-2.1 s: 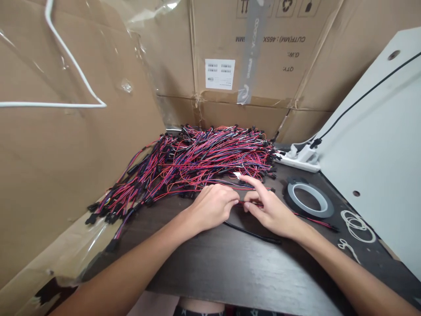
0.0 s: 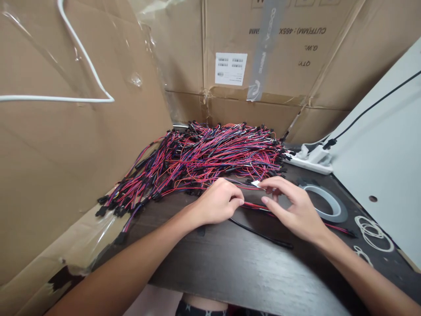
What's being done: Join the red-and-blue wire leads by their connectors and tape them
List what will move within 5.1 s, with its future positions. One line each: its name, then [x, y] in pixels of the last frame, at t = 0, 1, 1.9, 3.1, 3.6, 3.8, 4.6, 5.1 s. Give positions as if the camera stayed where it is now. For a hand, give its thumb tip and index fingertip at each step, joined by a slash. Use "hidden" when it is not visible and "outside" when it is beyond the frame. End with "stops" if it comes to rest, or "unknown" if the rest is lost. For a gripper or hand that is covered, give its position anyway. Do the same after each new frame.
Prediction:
small piece of black tape: [255, 183] hidden hidden [249, 184] [252, 184] [253, 186] [255, 193] [252, 204]
left hand: [242, 200]/[244, 208] [241, 205]/[244, 215] [240, 207]/[242, 218] [242, 204]/[244, 211] [244, 204]/[246, 210] [247, 206]/[250, 210] [245, 202]/[245, 212] [244, 205]/[242, 216]
right hand: [264, 197]/[258, 188] [257, 207]/[254, 213] [254, 207]/[253, 212] [253, 207]/[248, 185] [254, 205]/[252, 187] [254, 205]/[253, 188] [262, 199]/[258, 201] [256, 206]/[254, 210]

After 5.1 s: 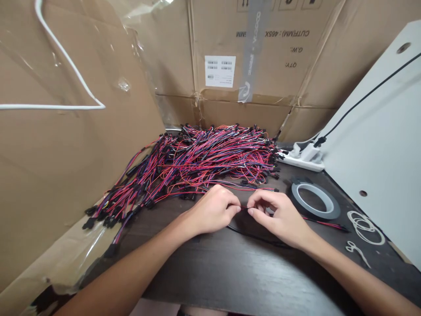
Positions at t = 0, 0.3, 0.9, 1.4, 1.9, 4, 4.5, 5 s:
red-and-blue wire harness with black plug cable: [243, 208] [243, 208] [243, 208] [243, 208] [243, 208] [235, 207] [233, 207] [236, 205]
small piece of black tape: [247, 207] [246, 207] [247, 208] [248, 208] [247, 208] [239, 204] [237, 205] [240, 202]
left hand: [239, 208]/[238, 219] [240, 209]/[240, 218] [240, 210]/[242, 219] [240, 210]/[242, 219] [240, 209]/[242, 218] [232, 205]/[234, 211] stops

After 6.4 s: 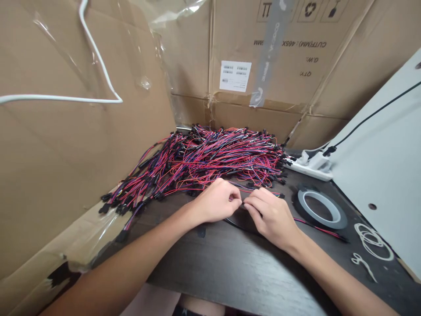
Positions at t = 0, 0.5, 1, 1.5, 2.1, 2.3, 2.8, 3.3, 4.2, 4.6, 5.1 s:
red-and-blue wire harness with black plug cable: [242, 203] [243, 205] [244, 206] [244, 208] [247, 205] [249, 206] [252, 207] stops
small piece of black tape: [243, 203] [244, 208] [244, 211] [245, 213] [249, 207] [250, 208] [255, 210] [255, 212] [254, 209] stops
left hand: [238, 201]/[241, 207] [239, 204]/[244, 210] [239, 207]/[243, 214] [243, 210]/[243, 214] [246, 206]/[248, 214] [248, 208]/[251, 215] [255, 212]/[245, 221] [252, 208]/[242, 217] [247, 206]/[251, 205] [249, 207]/[255, 211] [248, 206]/[253, 212]
right hand: [246, 203]/[244, 209] [246, 203]/[245, 211] [249, 206]/[247, 213] [254, 212]/[244, 211] [253, 205]/[250, 211] [254, 205]/[252, 213] [253, 201]/[258, 210] [252, 198]/[255, 206] [251, 201]/[258, 207] [251, 204]/[255, 209] [253, 205]/[257, 210]

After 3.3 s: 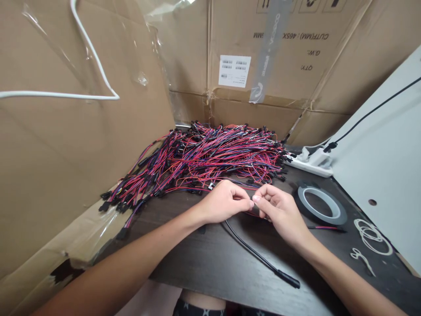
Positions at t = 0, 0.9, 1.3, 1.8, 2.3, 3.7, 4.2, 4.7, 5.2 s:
left hand: [252, 204]/[242, 214] [246, 203]/[251, 202] [249, 203]/[255, 208] [247, 203]/[253, 209] [252, 208]/[254, 213] [254, 213]/[250, 217] [249, 208]/[252, 215] [251, 207]/[250, 215] [251, 211]/[254, 208]
right hand: [251, 195]/[255, 203] [250, 198]/[258, 204] [251, 201]/[255, 206] [252, 202]/[257, 207] [252, 203]/[259, 212] [251, 205]/[256, 211] [250, 205]/[256, 211] [251, 206]/[254, 214] [252, 206]/[261, 210]

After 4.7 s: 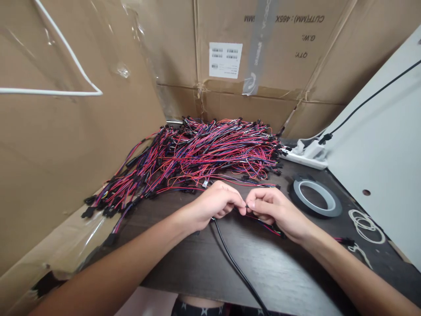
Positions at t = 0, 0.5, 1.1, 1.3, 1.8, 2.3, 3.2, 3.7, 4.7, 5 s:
red-and-blue wire harness with black plug cable: [246, 206] [250, 206] [247, 203] [246, 203] [245, 203] [246, 202] [243, 201] [245, 201] [241, 203] [239, 201]
left hand: [245, 205]/[245, 213] [246, 209]/[249, 206] [233, 202]/[238, 207] [235, 201]/[237, 208] [241, 199]/[236, 209] [241, 204]/[245, 206] [240, 201]/[234, 209] [240, 202]/[239, 206] [239, 205]/[235, 210] [232, 200]/[236, 202]
right hand: [246, 204]/[249, 212] [247, 204]/[256, 207] [250, 203]/[248, 202] [250, 206]/[250, 206] [249, 204]/[249, 213] [251, 204]/[253, 212] [248, 204]/[246, 213] [246, 202]/[254, 216] [245, 204]/[243, 214] [245, 201]/[241, 206]

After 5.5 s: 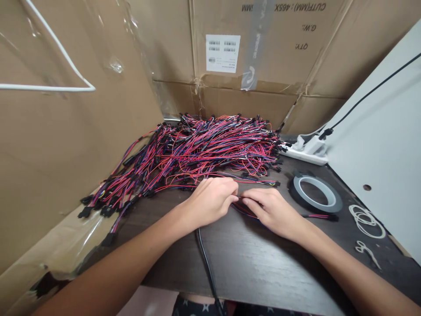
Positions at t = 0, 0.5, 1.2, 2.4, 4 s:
red-and-blue wire harness with black plug cable: [239, 197] [220, 178] [202, 178] [206, 187] [212, 188]
left hand: [235, 196]/[232, 200] [215, 173]/[217, 175] [195, 173]/[196, 178] [183, 197]/[203, 172] [155, 128]/[161, 121]
right hand: [243, 199]/[241, 208] [253, 191]/[246, 194] [259, 193]/[261, 205] [266, 195]/[257, 195] [269, 298]/[245, 284]

